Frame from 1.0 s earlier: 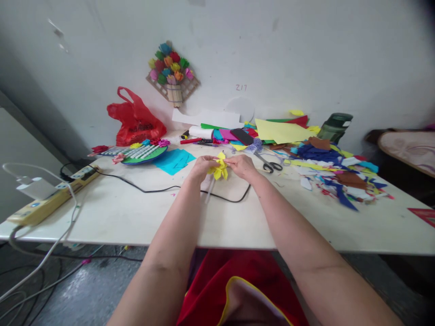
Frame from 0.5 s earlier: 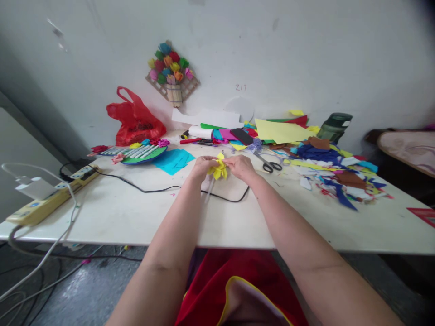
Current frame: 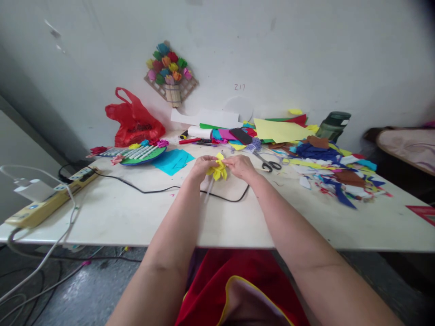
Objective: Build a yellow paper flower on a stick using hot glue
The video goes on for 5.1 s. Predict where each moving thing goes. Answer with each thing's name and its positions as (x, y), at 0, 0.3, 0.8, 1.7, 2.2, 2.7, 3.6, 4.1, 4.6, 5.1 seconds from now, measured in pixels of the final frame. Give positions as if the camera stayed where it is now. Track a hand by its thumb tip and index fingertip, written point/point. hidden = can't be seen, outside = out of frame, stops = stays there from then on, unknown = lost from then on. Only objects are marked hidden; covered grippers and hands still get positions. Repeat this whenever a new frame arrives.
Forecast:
right hand: (226, 163)/(220, 162) (227, 164)/(221, 162) (227, 164)/(221, 162) (227, 164)/(221, 162) (227, 164)/(221, 162) (227, 163)/(221, 161) (226, 162)/(221, 161) (227, 163)/(222, 162) (227, 163)/(223, 161) (232, 160)/(232, 163)

